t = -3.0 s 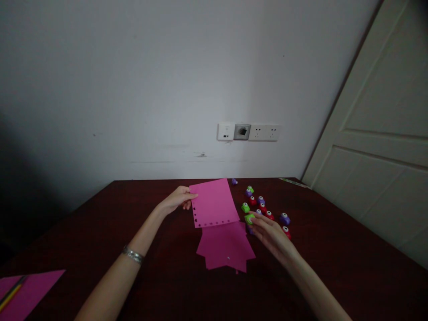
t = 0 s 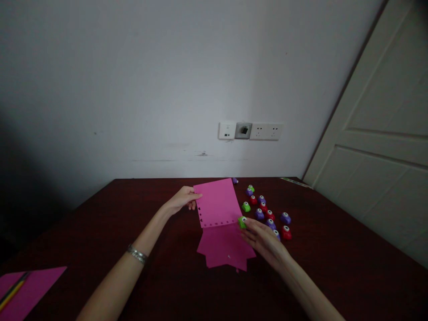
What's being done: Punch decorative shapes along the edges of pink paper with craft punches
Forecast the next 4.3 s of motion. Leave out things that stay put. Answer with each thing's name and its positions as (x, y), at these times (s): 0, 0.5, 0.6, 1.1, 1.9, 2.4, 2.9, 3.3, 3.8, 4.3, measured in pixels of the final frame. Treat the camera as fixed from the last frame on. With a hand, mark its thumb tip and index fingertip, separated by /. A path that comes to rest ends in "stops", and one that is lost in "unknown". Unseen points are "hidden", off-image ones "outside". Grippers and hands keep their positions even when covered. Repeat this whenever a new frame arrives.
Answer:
pink paper sheet with punched edges: (217, 203) (219, 204) (219, 204) (219, 207) (218, 224) (217, 227) stops
green craft punch: (242, 222) (242, 223) (241, 223) (242, 224) (237, 240) (239, 242) stops
left hand: (203, 196)/(199, 200) (205, 197)/(202, 201) (205, 198)/(201, 201) (205, 200)/(201, 204) (204, 218)/(201, 218) (203, 220)/(199, 223) (208, 216)/(204, 200) (221, 248)/(222, 217) (219, 248)/(223, 217) (222, 241)/(225, 213)
right hand: (246, 222)/(243, 220) (245, 223)/(242, 221) (245, 223)/(242, 221) (245, 223)/(243, 222) (235, 237)/(238, 232) (239, 238)/(236, 238) (240, 238)/(237, 242) (239, 239)/(238, 243) (238, 240)/(238, 244) (239, 240)/(239, 240)

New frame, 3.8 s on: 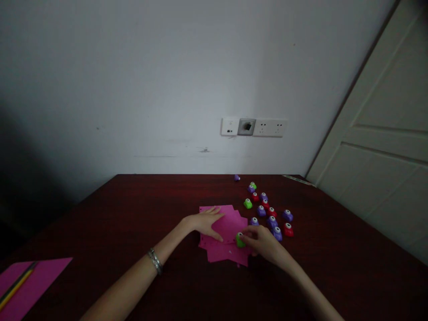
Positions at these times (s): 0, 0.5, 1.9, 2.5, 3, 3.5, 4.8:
right hand: (240, 236)/(239, 240) (241, 236)/(240, 236) (240, 233)/(251, 246) (244, 239)/(254, 249) (245, 243)/(250, 245) (247, 242)/(249, 241) (236, 244)/(245, 245)

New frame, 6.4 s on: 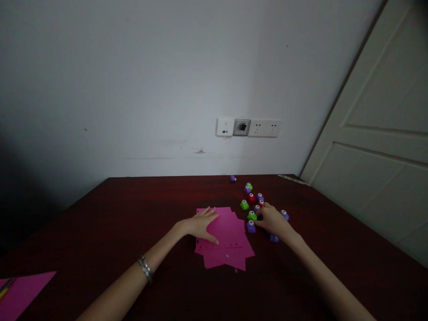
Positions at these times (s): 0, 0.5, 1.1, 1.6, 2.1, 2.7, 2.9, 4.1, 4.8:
purple craft punch: (233, 178) (233, 178) (235, 177) (236, 178) (248, 199) (242, 218) (241, 220) (243, 227) (241, 229)
left hand: (216, 247)/(219, 213) (229, 188)/(229, 182) (238, 181)/(236, 178) (239, 180)/(237, 180) (246, 202)/(252, 196) (240, 220)/(250, 214) (239, 221)/(249, 214) (202, 219)/(199, 209) (204, 210)/(202, 210)
right hand: (254, 220)/(258, 220) (263, 207)/(263, 214) (264, 208)/(265, 214) (263, 208)/(264, 215) (254, 203)/(246, 211) (246, 218)/(243, 225) (244, 221)/(242, 227) (244, 222)/(242, 230) (243, 224)/(239, 231)

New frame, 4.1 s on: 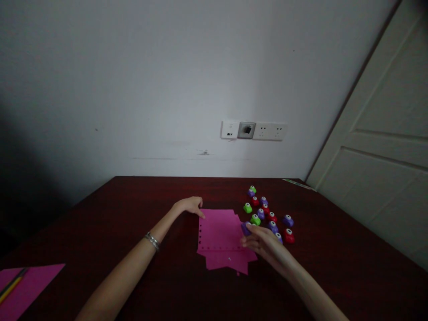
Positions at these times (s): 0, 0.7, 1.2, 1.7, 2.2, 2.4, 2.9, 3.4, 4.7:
pink paper sheet with punched edges: (219, 229) (219, 226) (214, 204) (216, 206) (217, 208) (217, 208) (219, 209) (219, 209) (222, 212)
purple craft punch: (246, 229) (244, 231) (253, 221) (250, 225) (248, 227) (248, 227) (247, 228) (248, 228) (253, 228)
left hand: (205, 219)/(202, 209) (207, 211)/(205, 211) (198, 190)/(197, 193) (199, 190)/(199, 192) (200, 192)/(200, 194) (201, 192)/(200, 194) (203, 194)/(203, 196) (203, 194)/(202, 196) (206, 197)/(204, 200)
right hand: (247, 224)/(244, 232) (246, 227)/(242, 233) (254, 224)/(248, 223) (254, 223)/(248, 227) (250, 225)/(245, 229) (250, 225)/(244, 231) (249, 226)/(243, 232) (250, 225)/(245, 230) (251, 225)/(250, 227)

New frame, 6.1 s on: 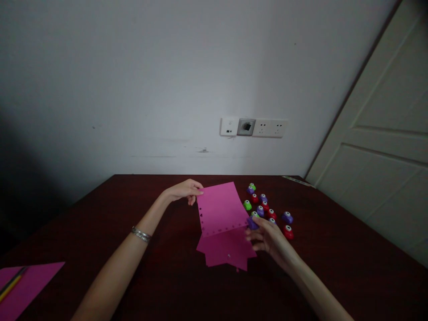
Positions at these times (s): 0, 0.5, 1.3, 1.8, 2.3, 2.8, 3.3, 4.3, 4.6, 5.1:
pink paper sheet with punched edges: (222, 209) (213, 199) (213, 203) (216, 207) (216, 209) (220, 223) (231, 205) (223, 202) (225, 203) (227, 207)
purple craft punch: (253, 222) (259, 219) (259, 219) (253, 220) (251, 225) (245, 232) (249, 219) (244, 224) (245, 225) (242, 228)
left hand: (204, 194)/(204, 197) (194, 186)/(196, 188) (196, 188)/(197, 190) (200, 192)/(199, 193) (200, 193)/(199, 194) (207, 201)/(206, 203) (214, 201)/(216, 198) (208, 189)/(211, 188) (209, 190)/(212, 189) (211, 192)/(215, 191)
right hand: (252, 218)/(250, 225) (260, 215)/(258, 218) (260, 217)/(255, 215) (256, 221)/(252, 220) (253, 223)/(249, 222) (247, 233)/(242, 228) (250, 221)/(248, 214) (246, 222)/(242, 224) (245, 223)/(241, 224) (242, 224)/(241, 226)

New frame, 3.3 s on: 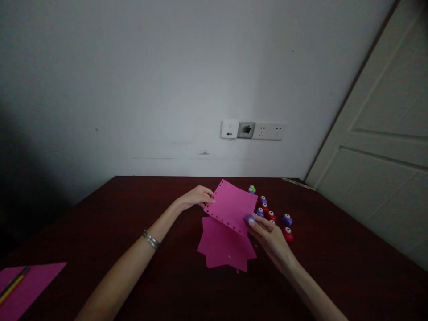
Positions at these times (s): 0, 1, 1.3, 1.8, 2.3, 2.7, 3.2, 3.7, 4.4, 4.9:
pink paper sheet with punched edges: (232, 206) (224, 203) (225, 205) (228, 208) (231, 211) (233, 213) (233, 216) (239, 213) (244, 211) (246, 212)
purple craft punch: (249, 220) (245, 225) (245, 226) (243, 229) (232, 239) (229, 242) (227, 244) (232, 239) (234, 235) (237, 237)
left hand: (215, 202)/(217, 200) (209, 190)/(212, 189) (210, 191)/(213, 190) (212, 194)/(216, 193) (216, 195)/(218, 194) (217, 196)/(220, 195) (219, 197)/(222, 197) (227, 197)/(230, 196) (230, 201)/(229, 207) (230, 203)/(230, 209)
right hand: (251, 222)/(248, 216) (246, 223)/(242, 225) (246, 224)/(242, 225) (243, 225)/(241, 227) (232, 235)/(231, 238) (229, 237)/(227, 242) (228, 239)/(225, 242) (231, 235)/(232, 238) (235, 233)/(234, 235) (237, 232)/(234, 236)

